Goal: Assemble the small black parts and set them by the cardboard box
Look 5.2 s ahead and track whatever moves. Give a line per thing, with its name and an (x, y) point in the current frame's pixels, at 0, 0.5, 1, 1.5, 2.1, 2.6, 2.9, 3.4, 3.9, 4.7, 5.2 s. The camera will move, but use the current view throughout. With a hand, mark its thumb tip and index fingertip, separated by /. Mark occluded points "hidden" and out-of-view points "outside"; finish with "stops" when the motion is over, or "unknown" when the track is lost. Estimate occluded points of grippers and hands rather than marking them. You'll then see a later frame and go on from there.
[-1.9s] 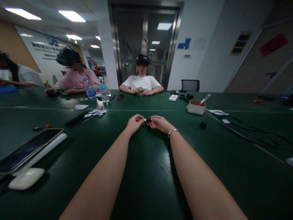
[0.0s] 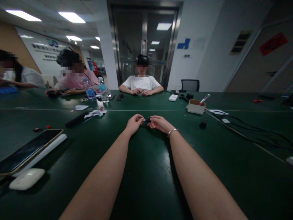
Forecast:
left hand: (143, 119)/(143, 118) (144, 119)/(144, 119) (144, 119)/(143, 119) (144, 118)/(143, 121) (143, 116)/(142, 124) (143, 116)/(142, 125) (143, 116)/(143, 125) (145, 118)/(144, 119) (144, 118)/(144, 119) (144, 117)/(143, 122) (144, 116)/(142, 124)

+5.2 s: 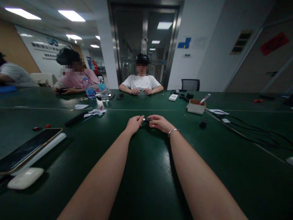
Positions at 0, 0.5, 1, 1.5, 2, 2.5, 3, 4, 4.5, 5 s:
left hand: (144, 116)/(142, 123) (144, 115)/(142, 124) (144, 115)/(142, 123) (143, 118)/(143, 118) (143, 118)/(143, 118) (143, 118)/(143, 118) (144, 117)/(143, 119) (144, 116)/(142, 122) (143, 117)/(143, 118) (143, 119)/(143, 117)

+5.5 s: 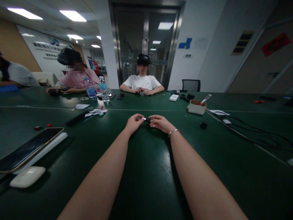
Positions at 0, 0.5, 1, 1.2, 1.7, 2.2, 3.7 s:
left hand: (145, 119)/(144, 118) (144, 118)/(144, 117) (145, 119)/(144, 117) (145, 118)/(144, 117) (144, 117)/(143, 118) (142, 115)/(142, 116) (141, 115)/(139, 124)
right hand: (150, 122)/(149, 118) (151, 122)/(149, 118) (150, 122)/(149, 118) (150, 120)/(150, 117) (147, 124)/(146, 120) (143, 125)/(143, 121) (142, 126)/(144, 121)

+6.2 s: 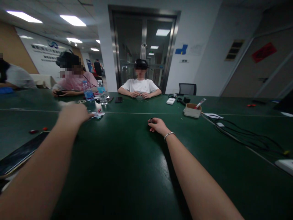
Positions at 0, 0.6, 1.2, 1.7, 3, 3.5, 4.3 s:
small black part with metal tip: (151, 122) (147, 124) (145, 125) stops
left hand: (98, 115)/(86, 113) (144, 124)/(145, 122) (142, 123)/(142, 122) (142, 122)/(142, 123) (143, 121)/(142, 125) (144, 121)/(142, 119) (141, 121)/(143, 122)

